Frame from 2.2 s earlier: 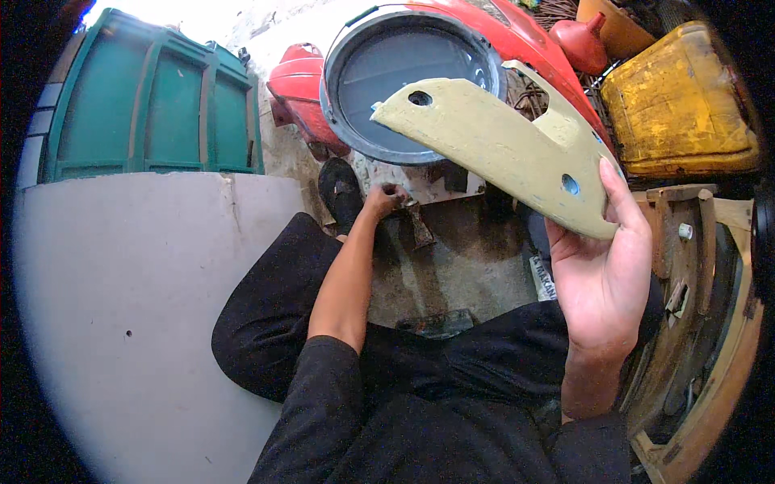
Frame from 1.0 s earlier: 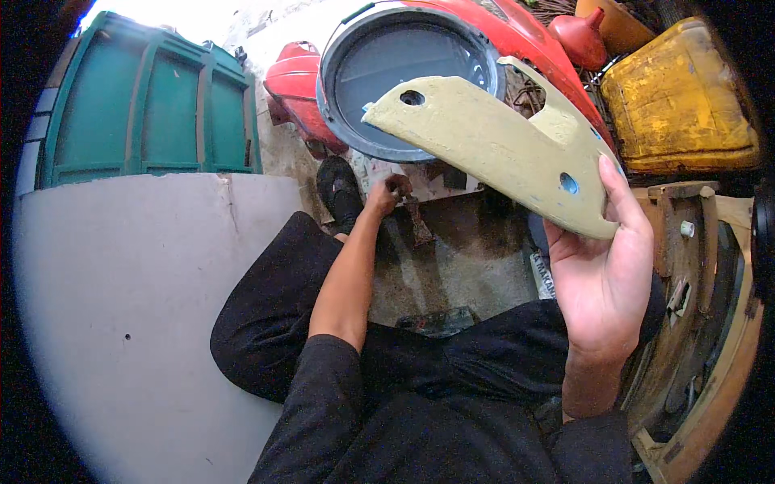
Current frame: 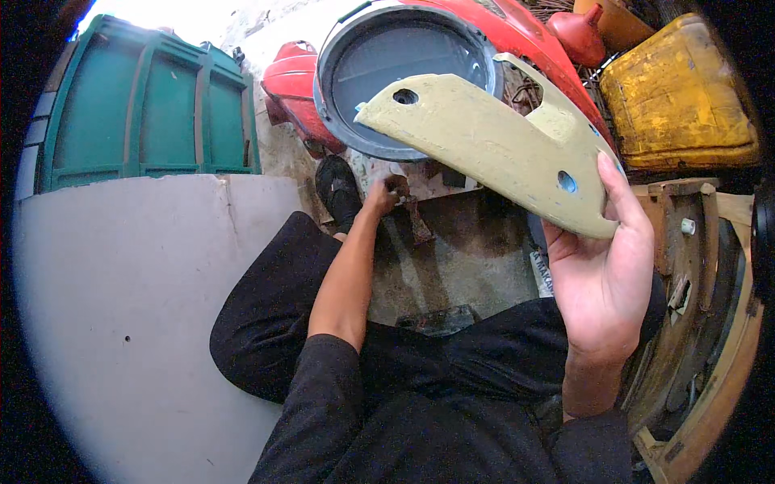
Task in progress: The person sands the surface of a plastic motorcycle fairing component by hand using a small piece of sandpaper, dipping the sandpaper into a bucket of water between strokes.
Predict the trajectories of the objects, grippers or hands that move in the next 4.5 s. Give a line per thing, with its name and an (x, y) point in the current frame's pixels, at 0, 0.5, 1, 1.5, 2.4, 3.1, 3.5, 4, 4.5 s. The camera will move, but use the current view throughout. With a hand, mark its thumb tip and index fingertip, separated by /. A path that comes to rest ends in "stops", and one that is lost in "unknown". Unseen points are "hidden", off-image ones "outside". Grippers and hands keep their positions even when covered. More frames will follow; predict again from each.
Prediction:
olive-beige plastic fairing panel: (521, 149) (523, 149) (531, 146) (523, 129) (472, 158) (475, 163) (465, 162) (471, 156) (484, 160)
small reddish-brown sandpaper piece: (396, 188) (397, 189) (401, 186) (324, 178) (272, 192) (260, 192) (247, 184) (272, 183) (281, 177)
left hand: (393, 190)/(400, 179) (404, 184)/(406, 187) (408, 180)/(404, 177) (320, 176)/(319, 153) (264, 195)/(261, 155) (254, 193)/(247, 159) (256, 196)/(236, 177) (283, 194)/(266, 175) (292, 194)/(282, 166)
right hand: (616, 159)/(588, 135) (618, 161)/(592, 136) (621, 163)/(599, 141) (607, 154)/(582, 133) (553, 168)/(526, 148) (557, 172)/(524, 151) (551, 175)/(521, 153) (562, 173)/(534, 152) (580, 179)/(552, 152)

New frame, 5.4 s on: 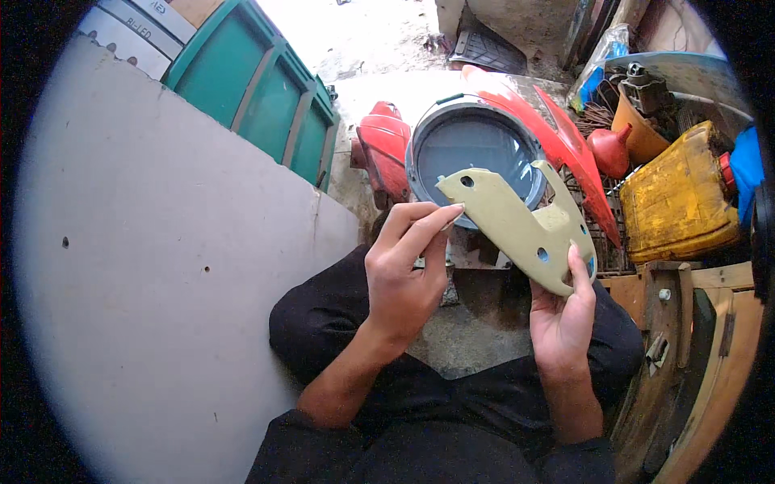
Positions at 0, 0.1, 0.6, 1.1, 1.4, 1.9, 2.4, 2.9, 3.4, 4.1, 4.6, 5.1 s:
olive-beige plastic fairing panel: (528, 230) (528, 231) (527, 232) (539, 236) (539, 234) (531, 231) (522, 230) (511, 228) (513, 229) (524, 229) stops
small reddish-brown sandpaper piece: (451, 219) (452, 223) (416, 202) (425, 214) (436, 218) (417, 204) (422, 199) (428, 201) (427, 200) (415, 196) (434, 204) (413, 200)
left hand: (447, 225)/(455, 208) (449, 226)/(457, 212) (419, 210)/(421, 195) (426, 219)/(431, 209) (439, 227)/(443, 220) (418, 207)/(422, 193) (424, 207)/(423, 187) (430, 211)/(429, 188) (432, 208)/(430, 192) (414, 205)/(413, 183) (434, 216)/(435, 196) (415, 204)/(421, 191)
right hand: (581, 248)/(568, 233) (581, 249)/(568, 233) (580, 250)/(565, 234) (596, 254)/(588, 231) (594, 253)/(586, 231) (584, 247)/(568, 233) (573, 250)/(559, 235) (563, 250)/(545, 237) (565, 250)/(547, 238) (575, 250)/(559, 235) stops

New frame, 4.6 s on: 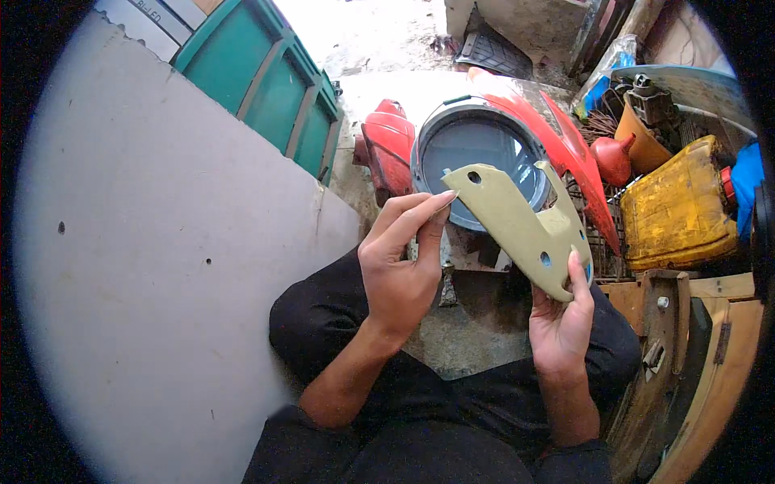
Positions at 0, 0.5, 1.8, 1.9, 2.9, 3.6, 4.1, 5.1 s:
olive-beige plastic fairing panel: (532, 234) (531, 229) (540, 236) (539, 236) (558, 228) (542, 234) (542, 232) (522, 226)
small reddish-brown sandpaper piece: (446, 203) (425, 198) (436, 196) (438, 201) (418, 193) (412, 193) (430, 200) (434, 202)
left hand: (445, 215)/(447, 195) (426, 202)/(433, 190) (431, 205)/(432, 186) (430, 208)/(435, 189) (420, 198)/(422, 184) (413, 198)/(418, 186) (427, 208)/(431, 188) (432, 207)/(428, 187)
right hand: (582, 256)/(567, 240) (580, 255)/(566, 241) (589, 259)/(574, 240) (587, 258)/(574, 239) (601, 253)/(590, 232) (590, 254)/(581, 229) (589, 255)/(581, 230) (568, 253)/(552, 237)

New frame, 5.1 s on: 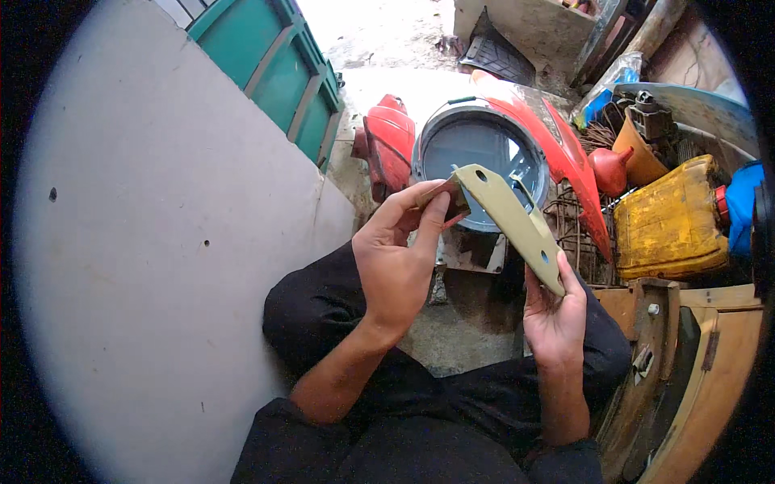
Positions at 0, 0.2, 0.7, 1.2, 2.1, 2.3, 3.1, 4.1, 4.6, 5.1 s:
olive-beige plastic fairing panel: (523, 227) (522, 228) (521, 229) (526, 229) (550, 238) (555, 239) (543, 237) (570, 244) (562, 238) (551, 238)
small reddish-brown sandpaper piece: (446, 196) (451, 201) (462, 205) (472, 212) (478, 213) (482, 213) (456, 198) (451, 202) (449, 205) (441, 199)
left hand: (444, 201)/(440, 182) (451, 207)/(447, 187) (454, 214)/(449, 191) (465, 220)/(465, 199) (474, 224)/(465, 200) (477, 224)/(470, 200) (449, 211)/(445, 187) (468, 232)/(481, 215) (450, 206)/(456, 193) (442, 202)/(445, 190)
right hand: (567, 256)/(552, 240) (565, 256)/(549, 242) (564, 259)/(547, 245) (570, 259)/(553, 244) (580, 268)/(569, 247) (582, 268)/(572, 247) (569, 265)/(558, 245) (587, 274)/(584, 249) (588, 268)/(581, 246) (575, 268)/(569, 245)

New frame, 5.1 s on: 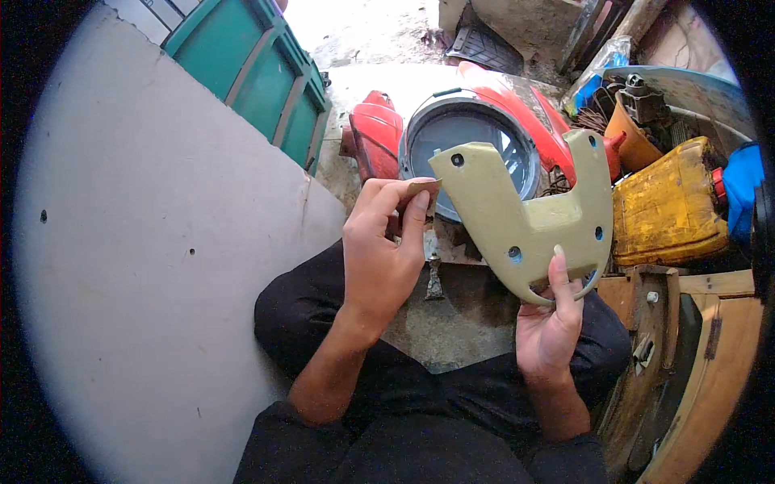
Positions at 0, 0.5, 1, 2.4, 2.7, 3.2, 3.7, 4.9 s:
olive-beige plastic fairing panel: (540, 229) (543, 228) (542, 226) (537, 229) (561, 218) (585, 217) (570, 215) (539, 210)
small reddish-brown sandpaper piece: (421, 194) (447, 203) (411, 182) hidden hidden hidden (413, 240) (419, 243)
left hand: (422, 197)/(426, 184) (444, 212)/(453, 199) (407, 188)/(409, 168) (424, 201)/(429, 177) (468, 249)/(486, 226) (404, 214)/(400, 207) (417, 240)/(415, 234) (421, 248)/(415, 245)
right hand: (566, 258)/(560, 234) (564, 259)/(564, 234) (573, 253)/(564, 232) (560, 258)/(558, 233) (577, 248)/(577, 227) (605, 246)/(600, 229) (595, 239)/(591, 223) (558, 230)/(562, 209)

